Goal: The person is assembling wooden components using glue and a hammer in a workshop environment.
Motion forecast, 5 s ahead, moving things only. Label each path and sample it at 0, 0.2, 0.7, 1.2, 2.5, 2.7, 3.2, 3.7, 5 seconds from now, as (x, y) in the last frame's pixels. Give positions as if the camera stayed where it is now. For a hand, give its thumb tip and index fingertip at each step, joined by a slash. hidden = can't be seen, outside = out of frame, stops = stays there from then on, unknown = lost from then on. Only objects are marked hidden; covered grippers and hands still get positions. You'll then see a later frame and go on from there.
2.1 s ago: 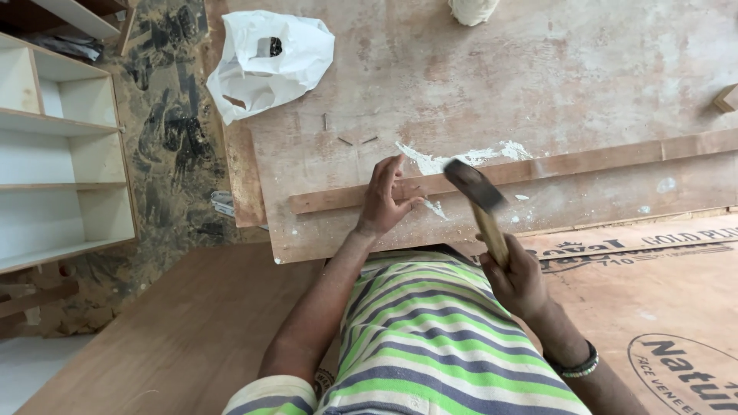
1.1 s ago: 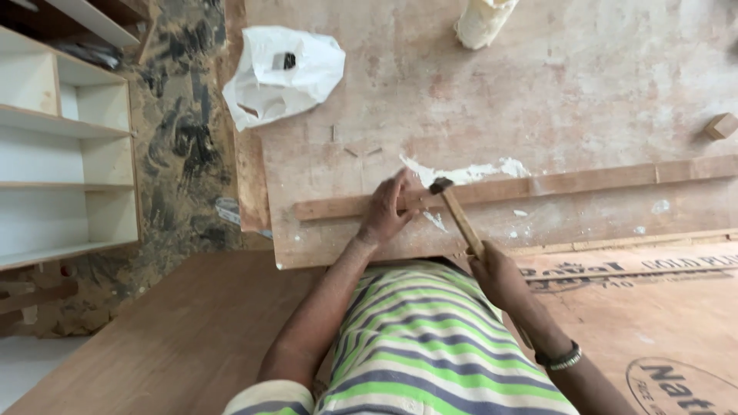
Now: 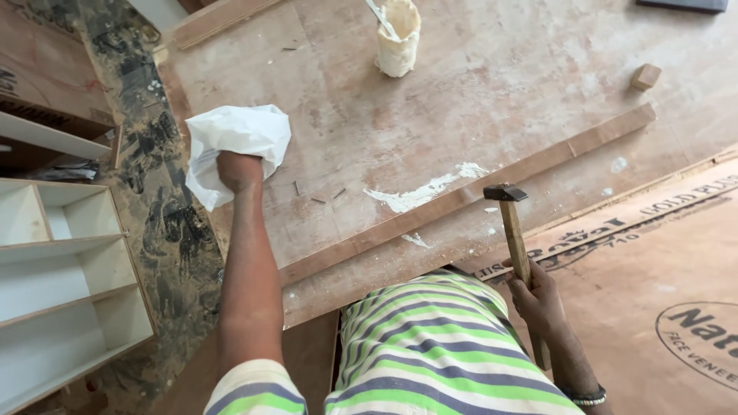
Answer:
hammer with wooden handle: (518, 248) (516, 242) (501, 234) (489, 252) (504, 246) (518, 239) (544, 235) (525, 248) (548, 263)
long plywood strip: (461, 197) (461, 197) (463, 197) (470, 198) (470, 198) (470, 197) (466, 197) (465, 197) (405, 224)
small metal nail: hidden hidden (441, 219) (447, 211) (470, 200) (447, 208) (389, 228) stops
left hand: (256, 141)/(243, 148) (246, 159)/(241, 158) (441, 218)/(438, 216) (446, 211)/(440, 209) (471, 200)/(464, 196) (474, 208)/(464, 180) (471, 219)/(450, 156) (470, 217)/(453, 158) (251, 131)/(236, 131)
right hand: (510, 275)/(505, 265) (511, 273)/(506, 262) (499, 261)/(495, 251) (492, 284)/(489, 271) (505, 275)/(505, 264) (511, 276)/(509, 262) (517, 269)/(513, 259) (511, 265)/(508, 259) (532, 283)/(528, 275)

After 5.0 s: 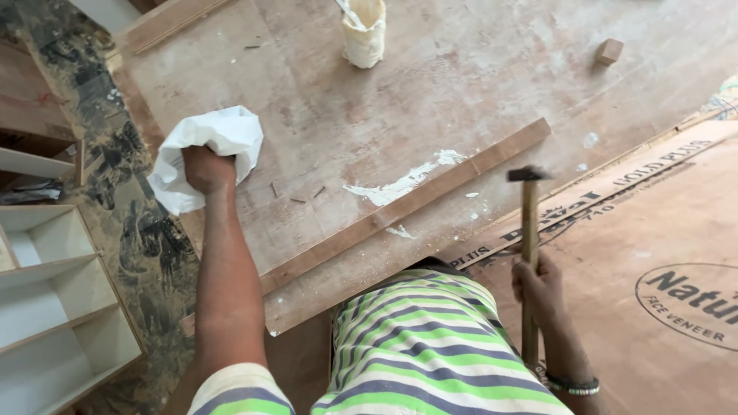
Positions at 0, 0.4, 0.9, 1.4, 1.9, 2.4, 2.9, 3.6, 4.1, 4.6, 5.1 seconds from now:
hammer with wooden handle: (529, 240) (588, 197) (531, 217) (501, 220) (519, 207) (567, 231) (527, 206) (530, 211) (534, 232) (546, 230) (546, 213)
long plywood strip: (386, 214) (386, 214) (378, 216) (380, 217) (378, 219) (376, 218) (372, 220) (363, 229) stops
left hand: (219, 135)/(203, 136) (239, 173)/(246, 175) (453, 174)/(451, 171) (463, 170)/(458, 167) (455, 171)/(452, 153) (429, 168)/(437, 147) (451, 176)/(440, 161) (222, 155)/(203, 147) (204, 157)/(195, 152) (465, 168)/(464, 164) (503, 151)/(501, 143)
right hand: (516, 261)/(512, 254) (585, 193)/(571, 188) (530, 241)/(523, 226) (502, 249)/(501, 235) (511, 248)/(506, 235) (513, 248)/(511, 236) (512, 240)/(509, 228) (519, 238)/(516, 227) (518, 255)/(516, 242) (529, 251)/(526, 240) (534, 246)/(531, 229)

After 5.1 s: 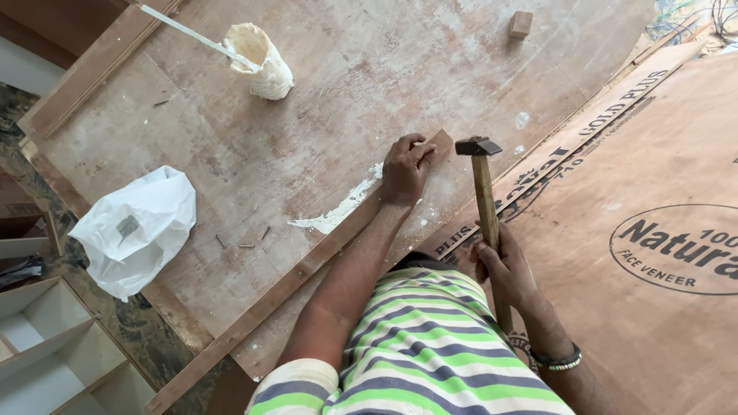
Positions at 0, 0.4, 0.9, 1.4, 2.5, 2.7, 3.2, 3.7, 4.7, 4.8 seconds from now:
hammer with wooden handle: (487, 211) (473, 202) (484, 193) (469, 194) (554, 161) (543, 134) (555, 78) stops
long plywood strip: (317, 257) (320, 256) (316, 259) (316, 258) (327, 251) (340, 226) (353, 190) (362, 195) (377, 188) (377, 190)
thin glue applicator stick: (198, 37) (198, 37) (198, 37) (198, 37) (198, 37) (198, 37) (198, 37) (184, 28) (247, 35) (246, 30)
left hand: (436, 154)/(432, 146) (438, 152)/(434, 147) (438, 152)/(433, 147) (407, 155)/(401, 129) (292, 278)/(297, 275) (323, 266)/(311, 261) (339, 226)/(319, 203) (321, 252)/(301, 236) (233, 316)/(208, 322) (233, 316)/(210, 321)
right hand: (482, 246)/(477, 228) (470, 230)/(469, 212) (479, 227)/(477, 214) (480, 228)/(480, 210) (512, 202)/(514, 189) (513, 163)/(524, 150) (480, 77)/(491, 56) (178, 34)/(180, 8) (232, 31)/(237, 28) (231, 25)/(236, 19)

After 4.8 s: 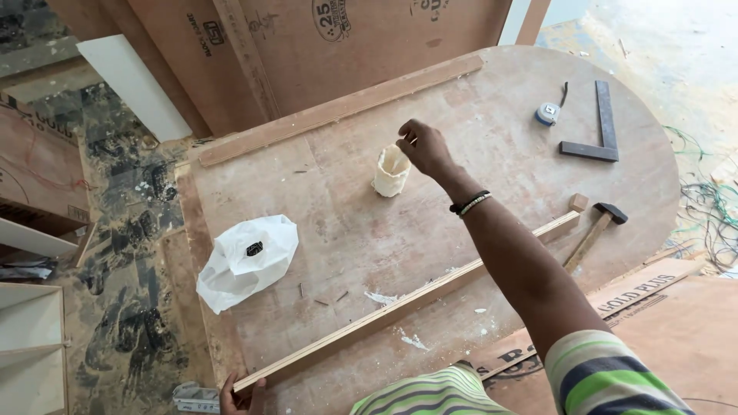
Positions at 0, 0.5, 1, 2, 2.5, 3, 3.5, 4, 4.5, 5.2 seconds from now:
long plywood strip: (421, 297) (422, 285) (426, 284) (419, 290) (381, 317) (389, 313) (420, 298) (435, 290) (438, 285) (424, 289)
thin glue applicator stick: (402, 148) (412, 149) (427, 175) (350, 323) (285, 398) (344, 369) (401, 335) (447, 313) (489, 285) (552, 245)
left hand: (260, 376)/(231, 375) (255, 374)/(243, 376) (256, 375)/(243, 375) (273, 398)/(247, 381) (272, 403)/(247, 389) (271, 404)/(248, 390) (275, 404)/(248, 391) (273, 402)/(249, 391) (272, 402)/(247, 388) (262, 401)/(240, 389)
right hand: (398, 142)/(401, 140) (416, 134)/(420, 136) (454, 196)/(446, 194) (380, 335)/(375, 336) (310, 402)/(307, 394) (369, 387)/(366, 377) (425, 362)/(422, 351) (471, 342)/(470, 331) (507, 316)/(510, 309) (562, 279)/(557, 278)

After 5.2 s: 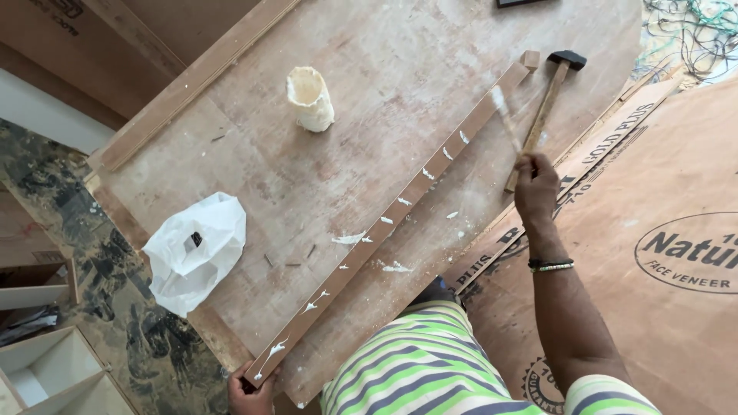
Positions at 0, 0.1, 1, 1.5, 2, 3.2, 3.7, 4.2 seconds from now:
hammer with wooden handle: (544, 112) (544, 112) (544, 112) (544, 112) (544, 112) (563, 119) (531, 270) (507, 265)
long plywood strip: (398, 212) (396, 213) (399, 213) (395, 216) (393, 214) (386, 219) (387, 220) (382, 213)
thin glue applicator stick: (509, 123) (525, 110) (519, 122) (503, 153) (449, 140) hidden hidden hidden
left hand: (276, 366)/(252, 364) (276, 366)/(252, 364) (275, 367)/(249, 363) (271, 366)/(249, 360) (273, 364)/(248, 358) (249, 374)/(229, 361) (237, 370)/(221, 356) (227, 358)/(209, 347)
right hand: (524, 157)/(520, 158) (529, 148)/(520, 153) (530, 153)/(518, 158) (505, 185)/(495, 190) (464, 175)/(460, 174) (513, 178)/(546, 161) (507, 337)/(509, 338) (512, 296)/(515, 294)

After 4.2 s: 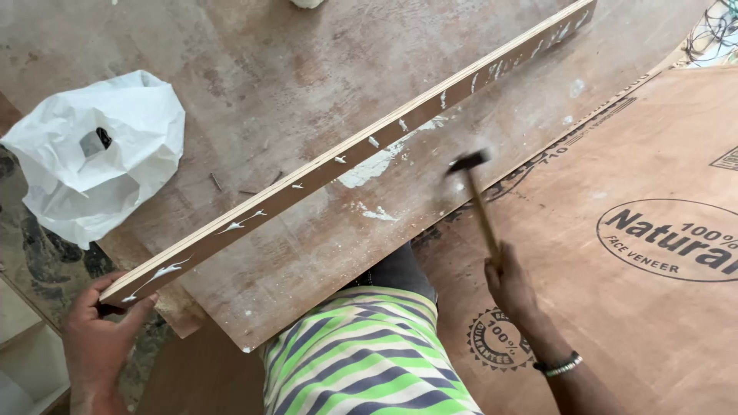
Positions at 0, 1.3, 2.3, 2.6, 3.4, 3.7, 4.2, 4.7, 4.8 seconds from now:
hammer with wooden handle: (483, 219) (470, 222) (468, 221) (467, 223) (477, 211) (488, 220) (493, 199) (528, 191) (493, 205)
long plywood strip: (369, 141) (365, 134) (355, 142) (356, 136) (364, 133) (385, 123) (385, 125) (375, 144) (377, 144)
left hand: (152, 296)/(126, 280) (156, 291)/(129, 270) (126, 277)/(99, 275) (130, 274)/(101, 272) (134, 278)/(104, 271) (143, 273)/(115, 263) (160, 288)/(135, 266) (165, 293)/(138, 292) (168, 292)/(138, 290)
right hand: (494, 256)/(496, 255) (501, 252)/(494, 237) (483, 266)/(491, 243) (484, 258)/(488, 237) (485, 256)/(484, 254) (502, 229)/(492, 235) (505, 196)/(499, 208) (532, 200)/(521, 216) (503, 215)/(502, 226)

